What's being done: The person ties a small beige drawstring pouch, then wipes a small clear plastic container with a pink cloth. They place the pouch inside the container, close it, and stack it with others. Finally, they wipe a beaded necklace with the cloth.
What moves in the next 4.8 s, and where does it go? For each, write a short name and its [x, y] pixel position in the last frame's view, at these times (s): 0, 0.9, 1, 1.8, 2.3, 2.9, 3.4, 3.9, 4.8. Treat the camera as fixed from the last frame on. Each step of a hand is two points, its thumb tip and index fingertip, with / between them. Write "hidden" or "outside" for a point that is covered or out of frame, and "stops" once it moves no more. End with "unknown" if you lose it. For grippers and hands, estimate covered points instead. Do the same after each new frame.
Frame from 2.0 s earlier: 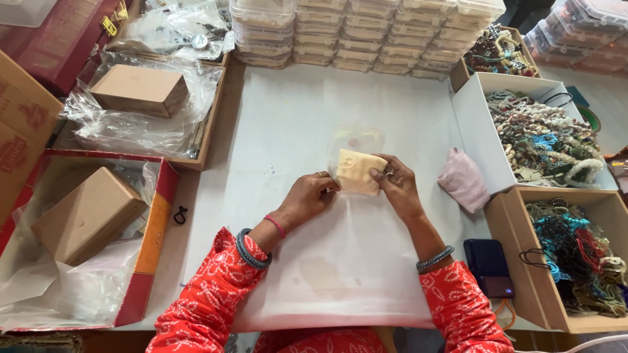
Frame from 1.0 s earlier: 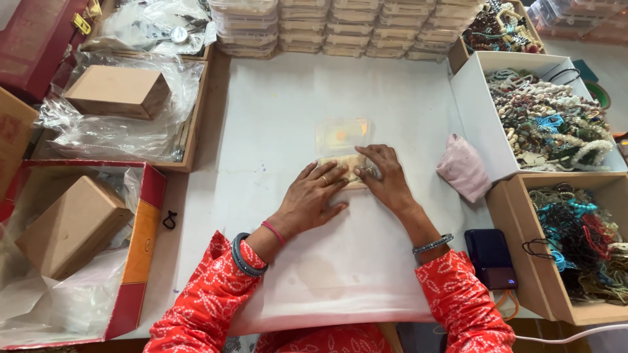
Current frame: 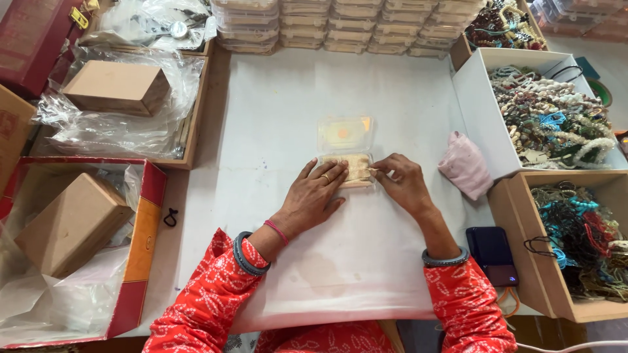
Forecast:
left hand: [341, 201]/[345, 170] [328, 178]/[331, 161] [321, 172]/[323, 162] [339, 196]/[335, 180] [334, 190]/[334, 181] [334, 190]/[335, 181] [337, 208]/[339, 183] [320, 192]/[329, 178] [335, 197]/[330, 185]
right hand: [372, 173]/[372, 165] [366, 176]/[359, 165] [365, 176]/[359, 166] [373, 159]/[377, 139] [346, 177]/[365, 139] [383, 146]/[380, 125] [362, 172]/[359, 161] [359, 174]/[358, 162] [357, 177]/[356, 163]

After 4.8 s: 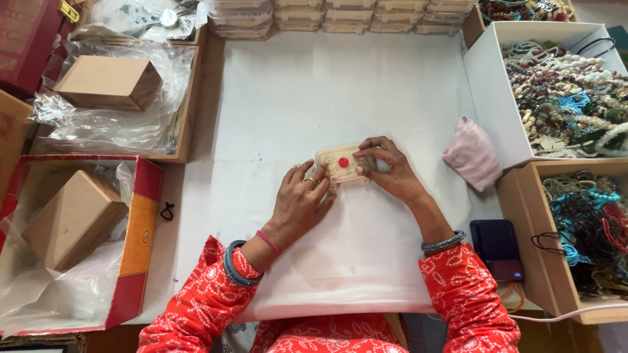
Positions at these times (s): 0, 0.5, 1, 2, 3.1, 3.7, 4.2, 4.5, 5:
small beige drawstring pouch: [342, 166] [342, 166] [343, 167] [332, 163] outside outside outside outside hidden
small clear plastic container with red sticker: [342, 165] [342, 165] [343, 166] [333, 160] outside outside outside outside outside
left hand: [332, 194]/[326, 181] [333, 186]/[327, 176] [330, 186]/[326, 176] [314, 170]/[294, 138] [320, 175]/[322, 158] [319, 176]/[323, 168] [320, 175]/[323, 169] [321, 175]/[324, 168] [329, 180]/[333, 170]
right hand: [357, 172]/[356, 157] [357, 171]/[356, 156] [359, 168]/[360, 149] [359, 160]/[361, 146] outside outside outside outside [344, 143]/[343, 131]

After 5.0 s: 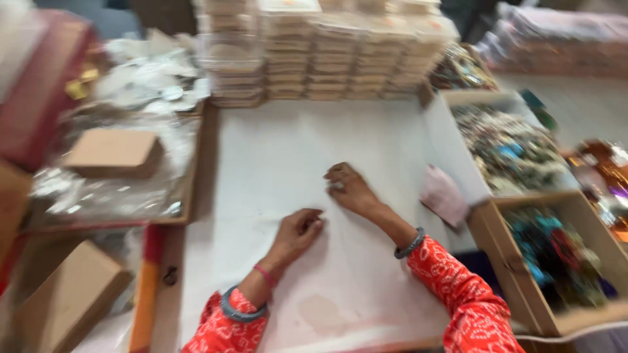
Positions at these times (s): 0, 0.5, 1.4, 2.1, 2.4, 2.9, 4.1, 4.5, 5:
pink cloth: [444, 197] [444, 197] [444, 197] [444, 197] [444, 197] [444, 197] [421, 183] [366, 171] [371, 172]
cream beaded necklace: hidden hidden [577, 246] [606, 233] [626, 231] [610, 222] [336, 196] [336, 198] [343, 204]
left hand: [320, 224]/[322, 215] [313, 227]/[315, 216] [312, 229]/[314, 218] [311, 230]/[314, 219] [310, 230]/[313, 219] [310, 229]/[312, 219] [315, 231]/[307, 222] [312, 237]/[312, 233] [315, 236]/[314, 230]
right hand: [328, 189]/[326, 179] [390, 234]/[384, 217] [581, 250]/[580, 235] outside outside outside [422, 197]/[426, 168] [369, 181]/[371, 158] [378, 182]/[373, 171]

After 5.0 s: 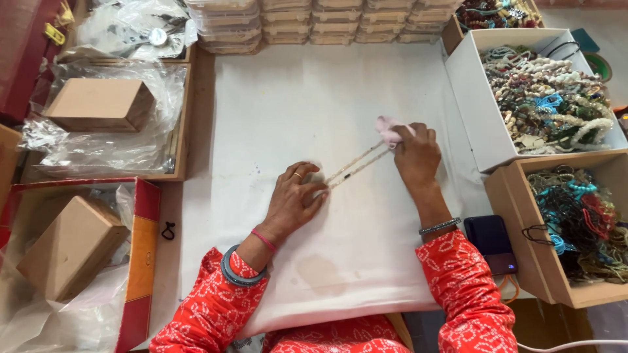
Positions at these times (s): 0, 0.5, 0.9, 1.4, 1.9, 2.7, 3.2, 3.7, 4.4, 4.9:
pink cloth: [391, 131] [377, 143] [333, 176] [347, 163] [393, 145] [332, 182] [414, 131] stops
cream beaded necklace: [356, 165] [349, 170] [374, 158] [360, 167] [355, 170] [374, 161] [362, 165] [370, 163] [376, 171] [363, 200]
left hand: [324, 196]/[323, 190] [324, 194]/[321, 187] [321, 194]/[321, 187] [320, 192]/[315, 188] [319, 192]/[314, 189] [319, 193]/[313, 190] [318, 190]/[316, 180] [332, 190]/[333, 180] [349, 172]/[349, 165] [388, 141]/[402, 130]
right hand: [398, 143]/[393, 130] [379, 152]/[378, 143] [343, 189]/[334, 177] [363, 170]/[354, 157] [393, 157]/[388, 150] [346, 187]/[338, 178] [427, 144]/[416, 133] stops

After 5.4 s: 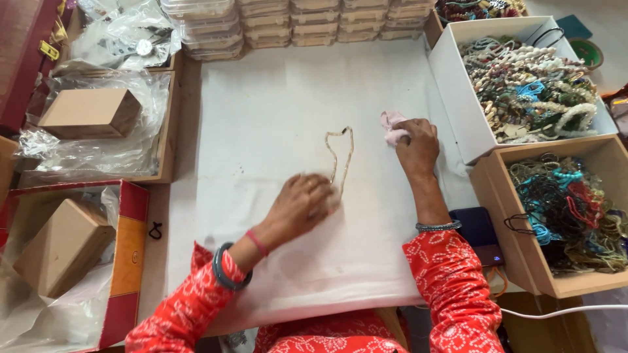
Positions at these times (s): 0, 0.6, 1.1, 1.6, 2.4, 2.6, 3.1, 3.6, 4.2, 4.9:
pink cloth: [394, 128] [315, 186] [345, 154] [375, 140] [369, 141] [308, 190] [334, 162] [386, 138] [369, 145] [376, 142]
cream beaded necklace: [339, 160] [340, 152] [325, 188] [339, 178] [333, 180] [350, 166] [321, 186] [340, 176] [336, 179] [335, 176]
left hand: [328, 204]/[331, 190] [312, 221]/[311, 210] [308, 217]/[308, 212] [305, 213]/[306, 208] [301, 209]/[299, 203] stops
right hand: [407, 139]/[395, 128] [333, 184]/[323, 176] [358, 167]/[347, 155] [382, 152]/[370, 144] [370, 160]/[365, 148] [323, 201]/[310, 189] [339, 180]/[333, 166] [382, 157]/[379, 145] [369, 164]/[363, 150] [375, 159]/[369, 147]

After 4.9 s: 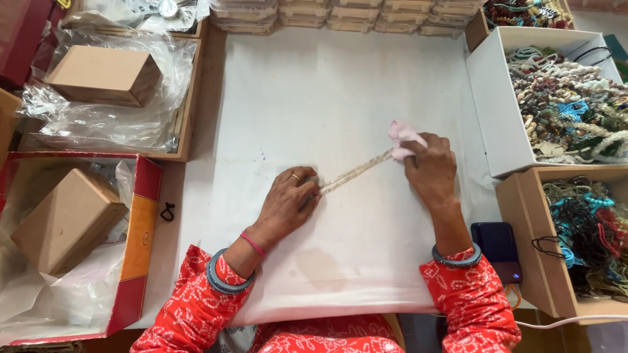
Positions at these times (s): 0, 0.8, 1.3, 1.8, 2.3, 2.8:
pink cloth: [404, 140] [383, 147] [409, 136] [340, 171] [330, 188] [429, 130]
cream beaded necklace: [358, 171] [353, 173] [360, 169] [383, 156] [374, 161] [365, 164]
right hand: [400, 158]/[396, 145] [381, 167]/[376, 152] [402, 155]/[400, 140] [352, 188]/[342, 172] [343, 201]/[332, 187] [426, 147]/[424, 132]

